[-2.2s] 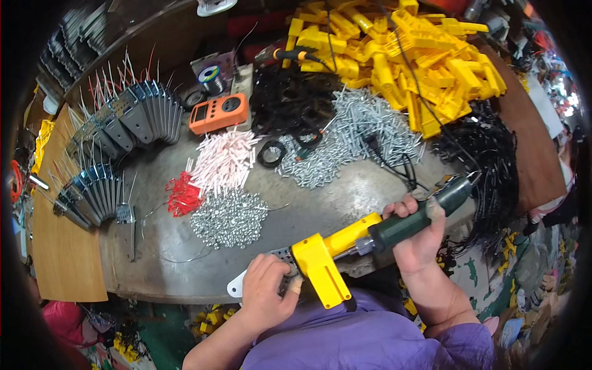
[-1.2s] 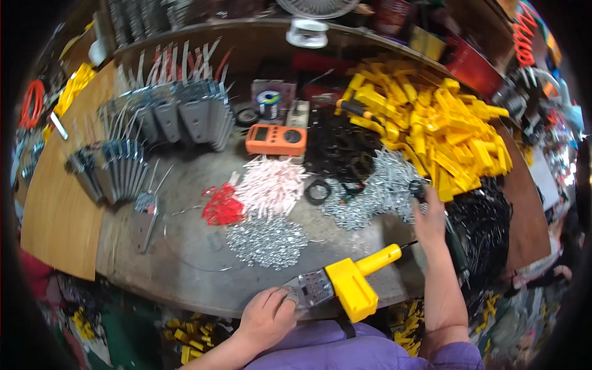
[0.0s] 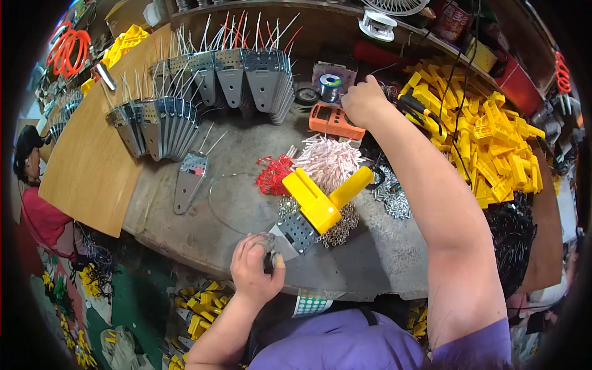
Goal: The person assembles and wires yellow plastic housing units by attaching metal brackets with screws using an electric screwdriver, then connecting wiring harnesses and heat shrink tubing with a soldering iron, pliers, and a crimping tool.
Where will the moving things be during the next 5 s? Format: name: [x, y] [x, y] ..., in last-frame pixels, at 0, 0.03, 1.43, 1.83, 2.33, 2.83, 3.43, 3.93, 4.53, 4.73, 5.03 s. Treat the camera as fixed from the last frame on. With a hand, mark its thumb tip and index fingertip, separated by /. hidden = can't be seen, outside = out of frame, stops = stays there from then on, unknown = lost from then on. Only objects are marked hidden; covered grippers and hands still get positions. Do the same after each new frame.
assembled yellow heating tool with cord: [319, 211] [321, 212] [319, 213] [321, 214] [315, 213] [316, 212] [162, 333] [193, 360] hidden hidden hidden
left hand: [276, 257]/[266, 243] [276, 257]/[266, 242] [282, 323]/[258, 301] [301, 260]/[282, 231] [295, 264]/[276, 238] [300, 257]/[283, 231] [197, 351]/[135, 274] [150, 350]/[150, 343] outside/[197, 365] [183, 301]/[172, 292] [197, 190]/[178, 170]
right hand: [353, 111]/[353, 109] [354, 112]/[354, 110] [327, 295]/[317, 276] [337, 192]/[315, 171] [324, 208]/[316, 179] [388, 99]/[398, 75] [210, 274]/[179, 144] [262, 292]/[247, 275] [303, 249]/[291, 231] [310, 262]/[298, 247] [323, 272]/[313, 256]

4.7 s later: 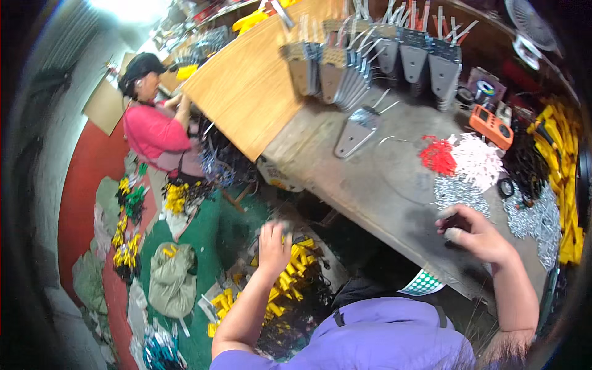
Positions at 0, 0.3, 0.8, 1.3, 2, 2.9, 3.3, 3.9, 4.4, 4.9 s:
metal heating plate with wire leads: [357, 130] [358, 124] [376, 142] [423, 196] [471, 256] [470, 257] [469, 260] [477, 252] stops
black ring spacer: [506, 188] [506, 188] [501, 184] [504, 183] [487, 270] hidden hidden hidden hidden hidden
yellow plastic housing half: hidden hidden hidden hidden hidden [572, 191] hidden [485, 262] [471, 280] [471, 285]
left hand: [291, 239]/[285, 227] [357, 142]/[345, 119] [374, 160]/[356, 131] [412, 220]/[409, 186] [443, 270]/[464, 240] [462, 279]/[481, 247] [463, 280]/[482, 248] [481, 274]/[482, 247] [464, 291]/[471, 265] [467, 296]/[470, 272]
right hand: [448, 238]/[443, 221] [452, 252]/[448, 236] [495, 200]/[504, 192] [500, 198]/[507, 186] [480, 287]/[491, 259] [563, 202]/[565, 190] unknown

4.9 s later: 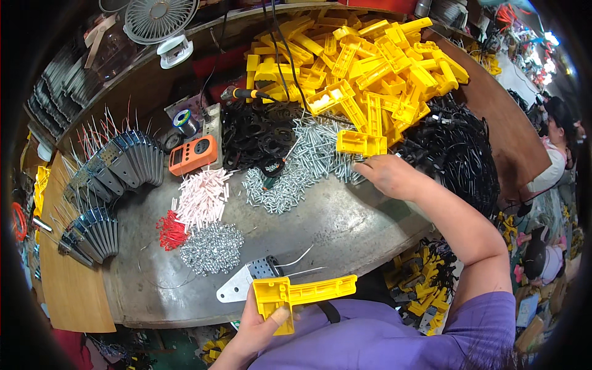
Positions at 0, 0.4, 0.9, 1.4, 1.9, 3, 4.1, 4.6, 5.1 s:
metal heating plate with wire leads: [244, 280] [244, 280] [244, 280] [244, 280] [244, 280] [244, 280] [262, 279] [252, 281] [269, 291]
yellow plastic housing half: [285, 294] [280, 291] [287, 290] [255, 280] [248, 264] [289, 275] [301, 250] [291, 254] [300, 267]
long silver screws: [359, 167] [331, 221] [302, 263] [312, 250] hidden hidden hidden hidden hidden
left hand: [287, 308]/[275, 284] [281, 302]/[273, 282] [282, 300]/[278, 276] [282, 292]/[278, 284] [252, 281]/[263, 283] [281, 281]/[309, 283] [294, 291]/[264, 249] [297, 289]/[277, 251] [299, 301]/[277, 265]
right hand: [372, 178]/[360, 169] [339, 224]/[330, 215] [319, 268]/[308, 263] [301, 267]/[299, 242] [283, 270]/[279, 245] [298, 284]/[298, 279] [347, 257]/[320, 241] [325, 260]/[310, 246] [414, 200]/[420, 174]

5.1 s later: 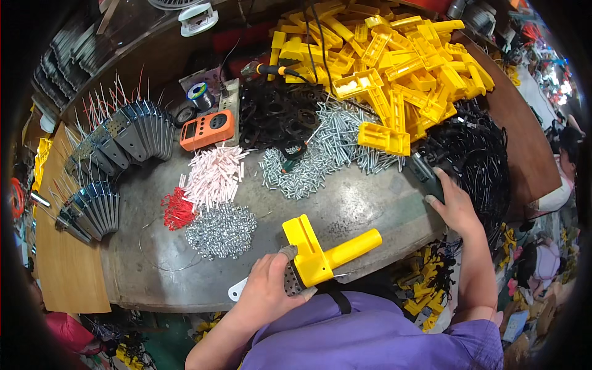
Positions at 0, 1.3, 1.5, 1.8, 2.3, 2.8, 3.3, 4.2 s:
green electric screwdriver: [430, 182] [428, 153] [401, 201] [401, 204] [398, 207] stops
metal heating plate with wire leads: [282, 281] [281, 280] [284, 279] [281, 281] [263, 284] [263, 284] [267, 286] [265, 289]
small silver nuts: hidden hidden hidden hidden hidden [243, 257] [282, 264] [289, 265]
left hand: [308, 292]/[290, 254] [308, 295]/[288, 255] [310, 293]/[290, 255] [308, 294]/[290, 257] [289, 278]/[277, 248] [246, 268]/[245, 254] [285, 273]/[278, 248] [289, 273]/[287, 261]
right hand: [431, 200]/[439, 175] [447, 143]/[432, 129] [426, 183]/[409, 184] [422, 185]/[404, 189] stops

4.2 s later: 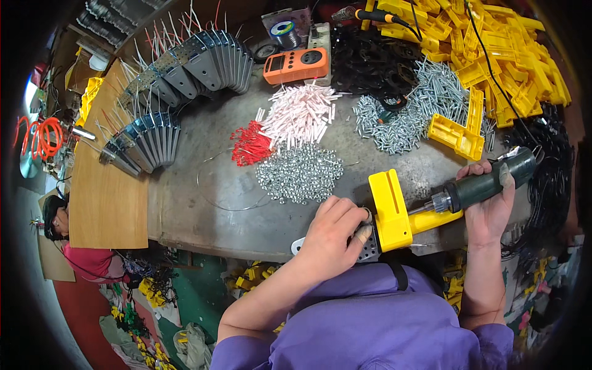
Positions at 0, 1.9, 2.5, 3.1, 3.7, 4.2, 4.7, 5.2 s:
green electric screwdriver: [482, 185] [485, 212] [485, 211] [488, 204] [509, 165] stops
metal heating plate with wire leads: [352, 244] [345, 236] [344, 234] [352, 238] [313, 238] [336, 241] [325, 238] [324, 236]
yellow plastic housing half: [395, 220] [389, 220] [389, 218] [383, 216] [352, 221] [361, 239] [349, 229] [349, 226]
left hand: [363, 231]/[366, 217] [360, 256]/[357, 241] [361, 246]/[356, 239] [359, 252]/[356, 239] [307, 234]/[304, 223] [334, 253]/[318, 208] [327, 252]/[302, 209] [327, 250]/[302, 204]
right hand: [507, 171]/[492, 168] [509, 200]/[494, 194] [510, 199]/[498, 191] [511, 185]/[499, 185] [559, 156]/[562, 155] [565, 146]/[565, 142] [566, 151]/[566, 150] unknown

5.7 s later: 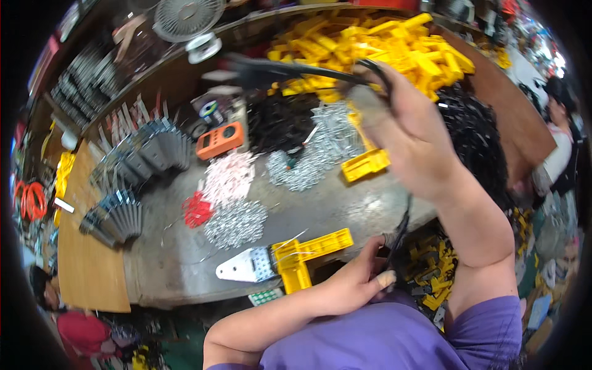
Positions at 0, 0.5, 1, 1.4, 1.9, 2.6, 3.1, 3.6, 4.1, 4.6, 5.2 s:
black power cord with plug: [375, 81] [380, 184] [378, 179] stops
white insulating sleeve: hidden hidden hidden hidden hidden [269, 231] [268, 237] [301, 251] [300, 263] [365, 280] [358, 273]
white insulating sleeve: hidden hidden hidden hidden hidden [266, 205] [266, 205] [266, 205] [266, 205] [270, 207] [287, 227]
left hand: [387, 276]/[376, 238] [271, 188]/[262, 175] [263, 190]/[259, 173] [261, 192]/[260, 174] [256, 198]/[258, 182] [279, 236]/[256, 219] [281, 244]/[254, 224] [301, 257]/[287, 239] [285, 270]/[285, 264] [273, 205]/[263, 189] [293, 231]/[272, 216]
right hand: [360, 103]/[354, 86] [336, 260]/[331, 249] [327, 255]/[325, 250] [327, 241]/[328, 239] [326, 245]/[329, 239] [319, 245]/[325, 239] [320, 250]/[326, 243] [316, 256]/[321, 245] [312, 265]/[311, 258] [333, 263]/[342, 266] [333, 245]/[329, 249]

